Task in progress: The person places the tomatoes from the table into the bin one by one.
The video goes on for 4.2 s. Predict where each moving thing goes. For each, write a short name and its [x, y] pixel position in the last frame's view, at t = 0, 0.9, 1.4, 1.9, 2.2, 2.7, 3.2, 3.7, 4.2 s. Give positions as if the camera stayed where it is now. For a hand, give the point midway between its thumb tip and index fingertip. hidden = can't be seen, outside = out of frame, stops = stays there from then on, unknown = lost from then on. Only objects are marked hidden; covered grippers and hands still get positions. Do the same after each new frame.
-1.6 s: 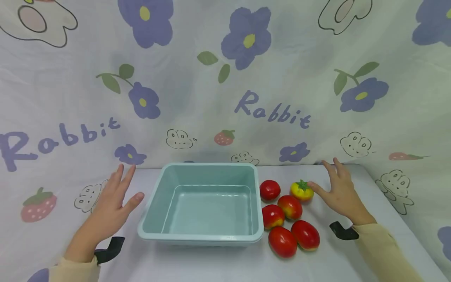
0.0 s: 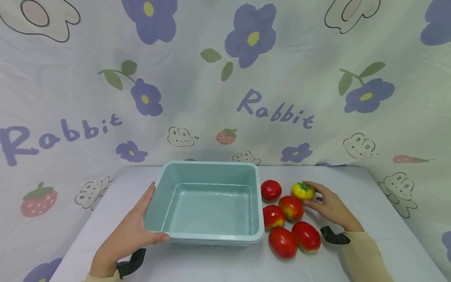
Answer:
red and yellow tomato with green stem: [303, 192] [306, 187] [302, 184] [294, 185] [290, 186] [287, 188] [276, 196] [266, 204] [255, 212]
right hand: [298, 194] [301, 189] [299, 186] [291, 188] [287, 190] [285, 192] [274, 201] [262, 209] [251, 217]

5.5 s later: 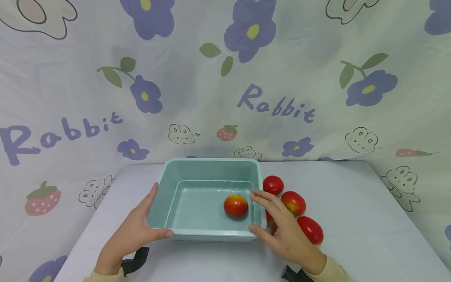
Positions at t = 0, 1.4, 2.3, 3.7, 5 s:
red tomato: [273, 185] [273, 185] [273, 185] [273, 187] [277, 174]
right hand: [243, 213] [269, 174] [265, 169] [264, 184] [272, 172]

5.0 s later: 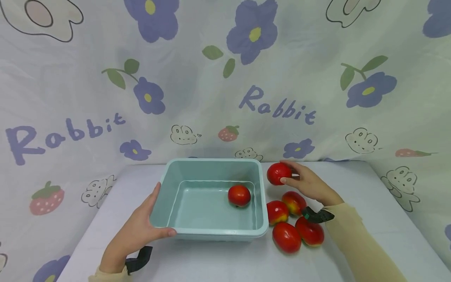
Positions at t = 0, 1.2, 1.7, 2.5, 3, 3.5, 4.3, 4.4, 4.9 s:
red tomato: [279, 174] [281, 173] [277, 176] [265, 183] [254, 190] [249, 193] [206, 216] stops
right hand: [274, 173] [278, 171] [274, 175] [262, 183] [250, 190] [245, 195] [241, 199] [242, 199] [261, 186]

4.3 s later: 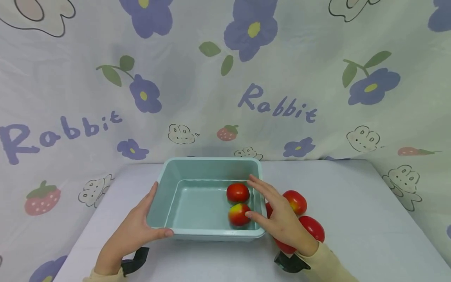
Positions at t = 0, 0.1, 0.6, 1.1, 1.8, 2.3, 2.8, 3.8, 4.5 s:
red tomato: [295, 202] [295, 202] [295, 202] [295, 202] [295, 202] [295, 202] [295, 202] [298, 197] [297, 187]
right hand: [239, 200] [241, 200] [260, 187] [278, 175] [288, 178] [288, 186] [287, 196] [287, 197] [287, 187]

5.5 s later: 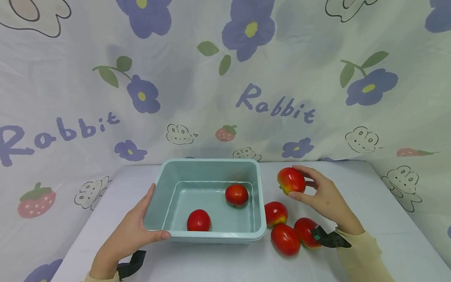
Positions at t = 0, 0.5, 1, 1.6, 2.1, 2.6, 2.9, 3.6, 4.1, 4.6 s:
red tomato: [291, 181] [288, 181] [285, 181] [278, 183] [269, 184] [260, 188] [253, 194] [241, 206] [227, 223] [227, 223]
right hand: [285, 181] [282, 181] [279, 182] [274, 184] [265, 186] [257, 191] [248, 198] [235, 212] [234, 213] [244, 205]

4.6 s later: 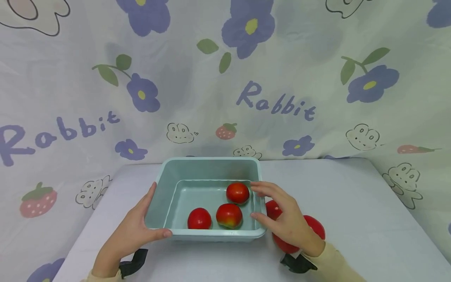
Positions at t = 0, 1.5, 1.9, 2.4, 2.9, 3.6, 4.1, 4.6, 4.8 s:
right hand: [245, 203] [264, 187] [264, 191] [263, 198] [261, 206] [263, 212] [261, 209] [261, 200] [262, 197]

